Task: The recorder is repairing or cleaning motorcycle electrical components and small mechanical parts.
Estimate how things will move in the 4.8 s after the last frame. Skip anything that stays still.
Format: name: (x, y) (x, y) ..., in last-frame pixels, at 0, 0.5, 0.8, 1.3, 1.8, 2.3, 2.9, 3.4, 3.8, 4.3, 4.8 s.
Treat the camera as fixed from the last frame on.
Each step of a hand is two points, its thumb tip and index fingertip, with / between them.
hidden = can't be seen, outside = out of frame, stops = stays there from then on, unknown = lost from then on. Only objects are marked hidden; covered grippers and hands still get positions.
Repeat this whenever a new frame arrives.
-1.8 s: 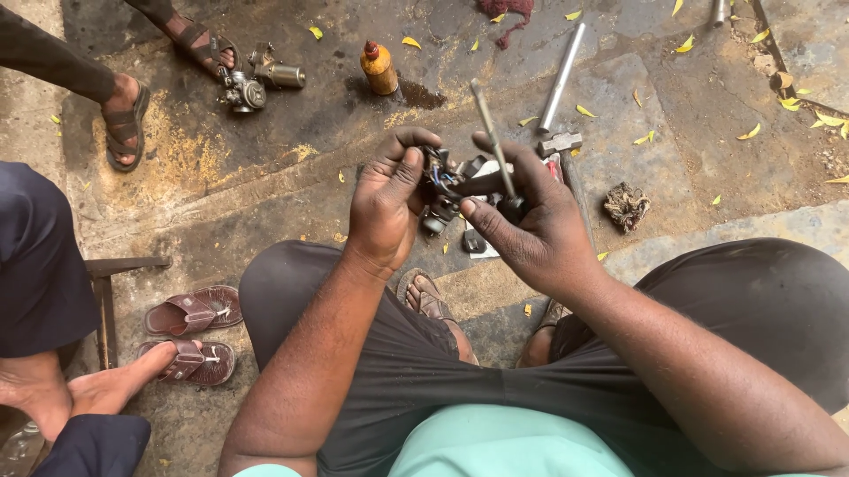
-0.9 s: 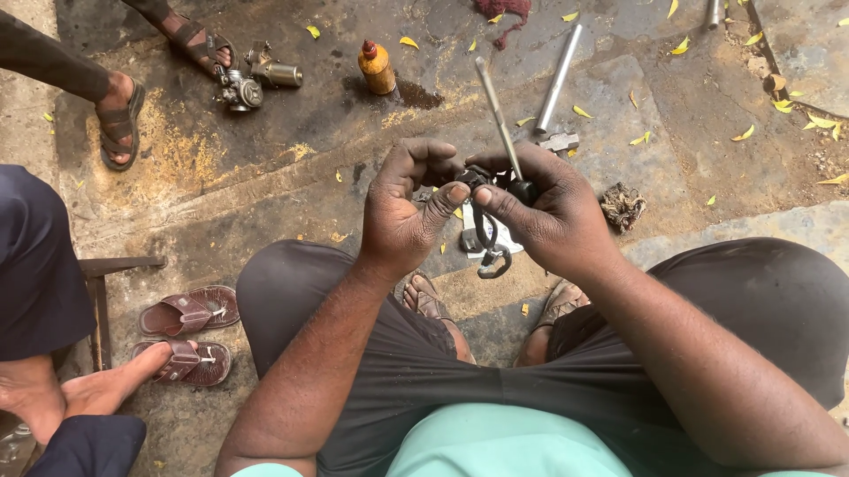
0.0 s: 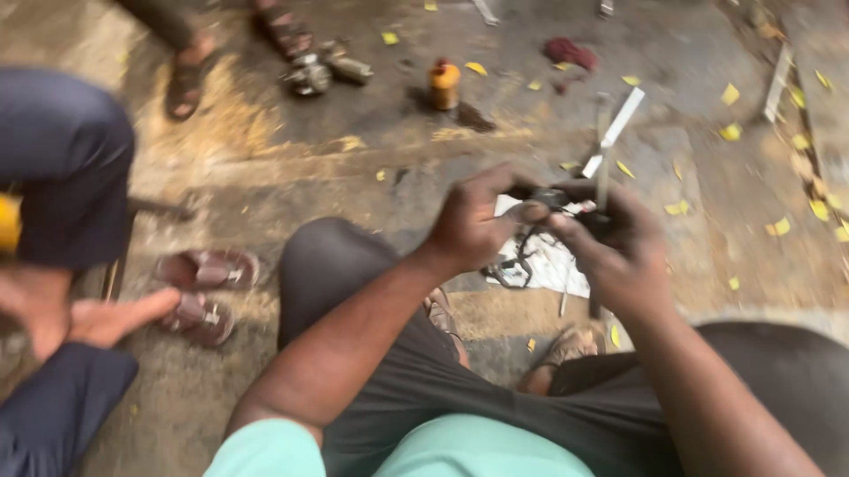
black handlebar switch assembly with cable: (547, 205) (572, 192) (557, 186) outside outside (576, 243) (555, 247) (565, 252) (569, 250) (559, 255) (559, 261)
green-handled screwdriver: (602, 186) (623, 188) (600, 187) outside outside (610, 216) (598, 226) (603, 230) (606, 233) (599, 237) (599, 245)
left hand: (547, 211)/(542, 189) (570, 207)/(555, 184) (557, 196)/(545, 187) (466, 116)/(460, 115) (486, 128)/(473, 103) (581, 266)/(566, 240) (566, 263)/(544, 250) (571, 270)/(549, 257) (574, 270)/(555, 256) (569, 274)/(550, 256) (565, 276)/(555, 254)
right hand: (558, 220)/(561, 192) (572, 205)/(581, 183) (576, 199)/(579, 175) outside (718, 15)/outside (595, 260)/(584, 241) (569, 263)/(568, 243) (578, 273)/(568, 243) (579, 272)/(574, 247) (573, 271)/(575, 243) (572, 279)/(576, 244)

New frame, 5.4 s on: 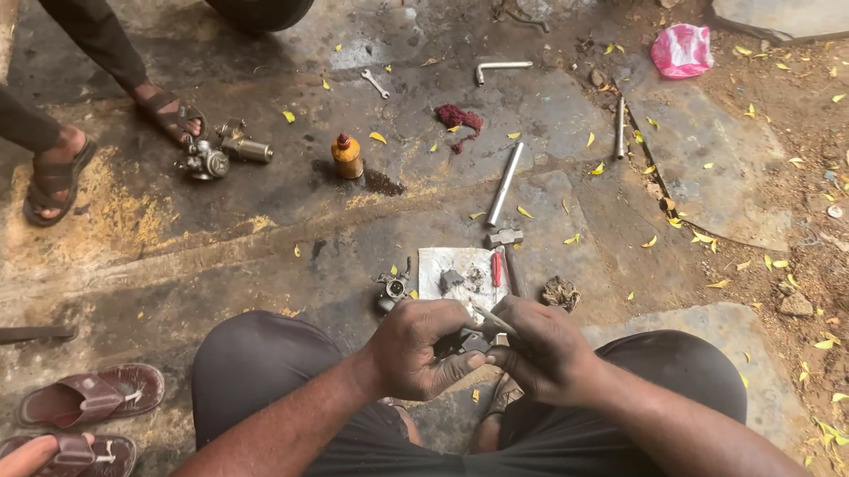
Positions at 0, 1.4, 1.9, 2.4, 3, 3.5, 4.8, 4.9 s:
black handlebar switch assembly with cable: (472, 343) (470, 323) (426, 286) (404, 280) (419, 275) (452, 261) (456, 274) (457, 277)
green-handled screwdriver: (504, 327) (500, 298) (445, 260) (425, 251) (464, 249) (504, 244) (510, 258) (512, 251)
left hand: (487, 360)/(481, 332) (198, 391)/(205, 374) unknown
right hand: (487, 360)/(492, 335) (479, 341)/(484, 304) (425, 313)/(438, 284) (414, 299)/(411, 260) (442, 285)/(431, 254) (473, 280)/(468, 251) (483, 294)/(478, 264) (479, 296)/(475, 265)

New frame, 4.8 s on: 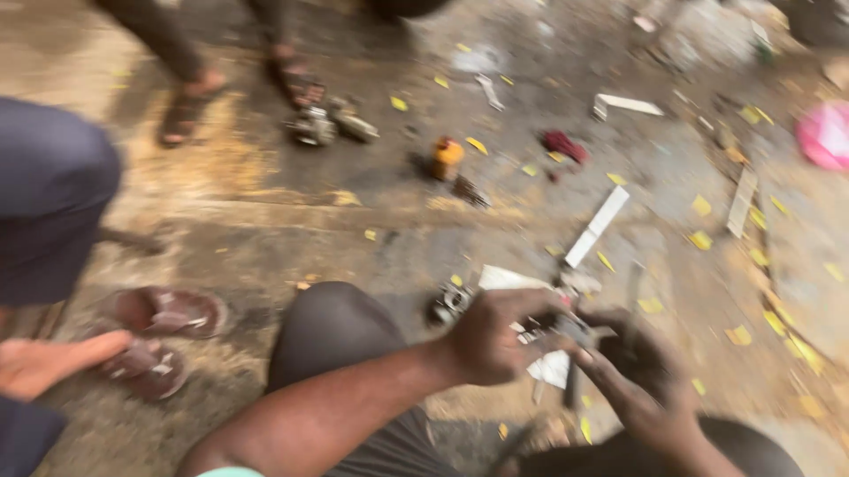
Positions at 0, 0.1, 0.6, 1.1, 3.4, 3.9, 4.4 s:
black handlebar switch assembly with cable: (568, 326) (570, 331) (567, 340) (565, 337) hidden hidden (574, 298)
green-handled screwdriver: (629, 325) (636, 319) (631, 334) (626, 333) hidden hidden (611, 276)
left hand: (572, 348)/(570, 315) (571, 350)/(569, 313) (575, 371)/(566, 321) (573, 365)/(566, 318) outside outside (499, 321)/(481, 270)

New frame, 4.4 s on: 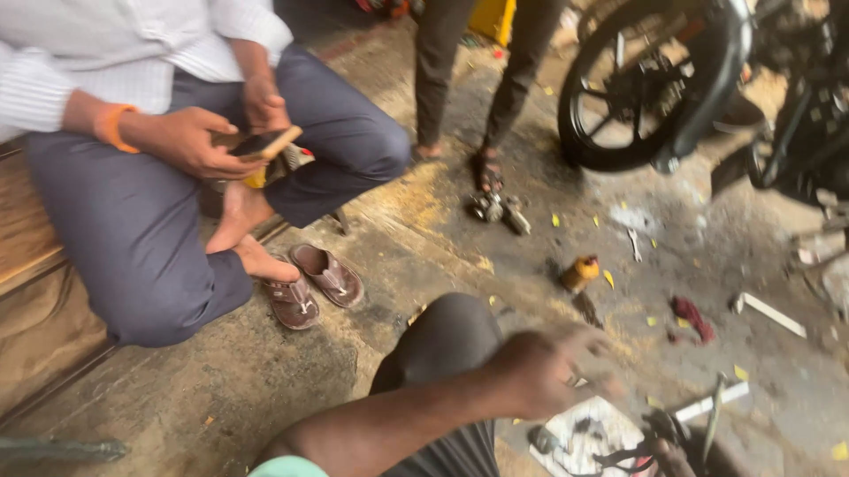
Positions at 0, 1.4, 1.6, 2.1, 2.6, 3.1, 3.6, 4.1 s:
black handlebar switch assembly with cable: (659, 435) (642, 444) (635, 442) (645, 451) (643, 445) (642, 446) (656, 441) (662, 433)
green-handled screwdriver: (710, 431) (659, 441) (678, 452) (702, 453) (693, 448) (706, 443) (708, 440) (715, 448)
left hand: (607, 382)/(602, 337) (652, 420)/(634, 455) (653, 413)/(645, 456) (663, 415)/(647, 457) (657, 418)/(646, 436) (652, 417)/(648, 438) (665, 432)/(656, 430) (662, 443)/(664, 416)
right hand: (669, 452)/(673, 434) (637, 456)/(649, 449) (641, 469)/(646, 465) (653, 474)/(655, 473) (648, 462)/(649, 462) (657, 461)/(659, 453) (662, 455)/(660, 446) (669, 458)/(666, 452)

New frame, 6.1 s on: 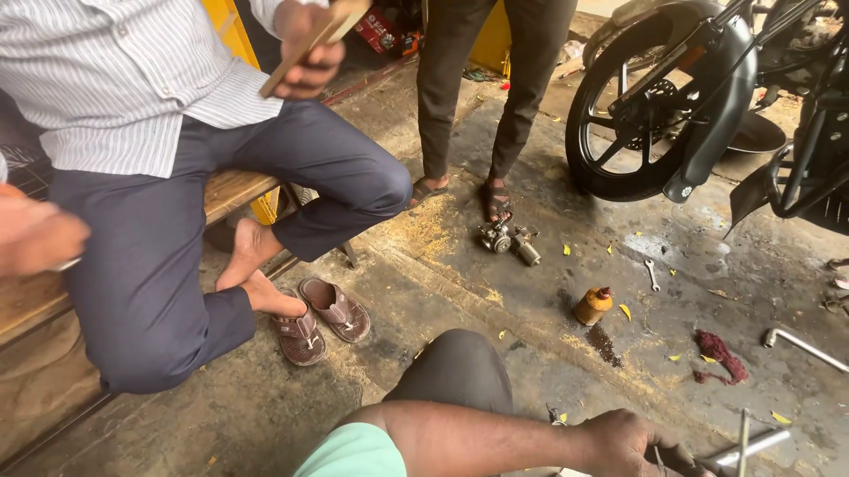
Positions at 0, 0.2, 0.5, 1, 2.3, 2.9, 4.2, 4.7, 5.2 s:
black handlebar switch assembly with cable: (690, 466) (686, 471) outside (674, 471) outside outside (697, 476) (687, 415) (689, 425)
green-handled screwdriver: hidden (747, 453) outside outside outside (739, 476) (737, 470) (732, 410) (734, 419)
left hand: outside/(679, 470) outside/(682, 474) outside/(687, 474) outside/(682, 469) outside outside (667, 457)/(665, 440) (445, 462)/(427, 403) outside

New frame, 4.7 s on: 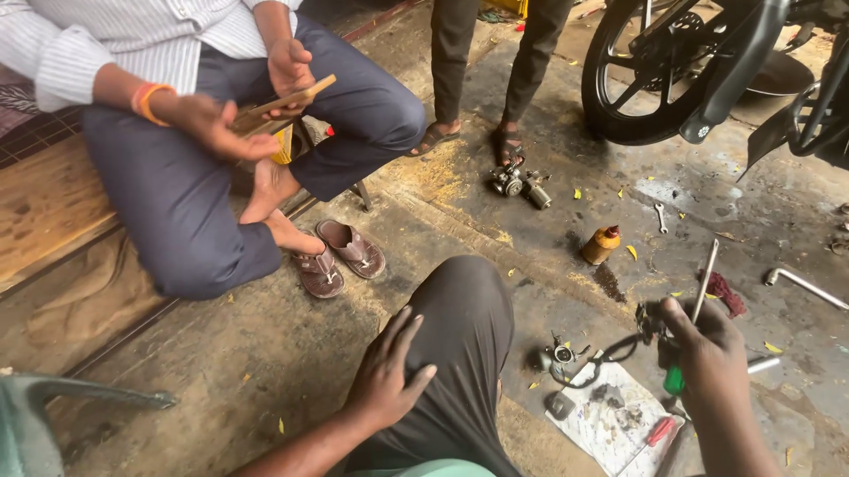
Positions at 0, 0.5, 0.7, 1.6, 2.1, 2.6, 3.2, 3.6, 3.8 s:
black handlebar switch assembly with cable: (653, 322) (654, 331) (655, 332) (660, 335) (692, 355) (715, 350) (755, 335) (746, 324) (748, 329)
green-handled screwdriver: (694, 315) (695, 323) (695, 326) (700, 330) (743, 355) (777, 357) (818, 341) (800, 330) (805, 333)
black smartphone: hidden hidden hidden (322, 468) (338, 339) (599, 198) (625, 227) (626, 228) (633, 227)
left hand: (430, 366)/(415, 316) (345, 444)/(354, 402) (366, 450)/(358, 398) outside/(347, 433) (342, 371)/(348, 334) (594, 200)/(623, 208) (629, 222)/(636, 236) (620, 219)/(628, 236) (612, 195)/(635, 217)
right hand: (669, 304)/(660, 309) (671, 309)/(662, 315) (670, 310)/(661, 317) (676, 314)/(668, 320) (716, 339)/(708, 345) (752, 343)/(742, 346) (792, 332)/(782, 335) (769, 322)/(760, 329) (774, 326)/(766, 334)

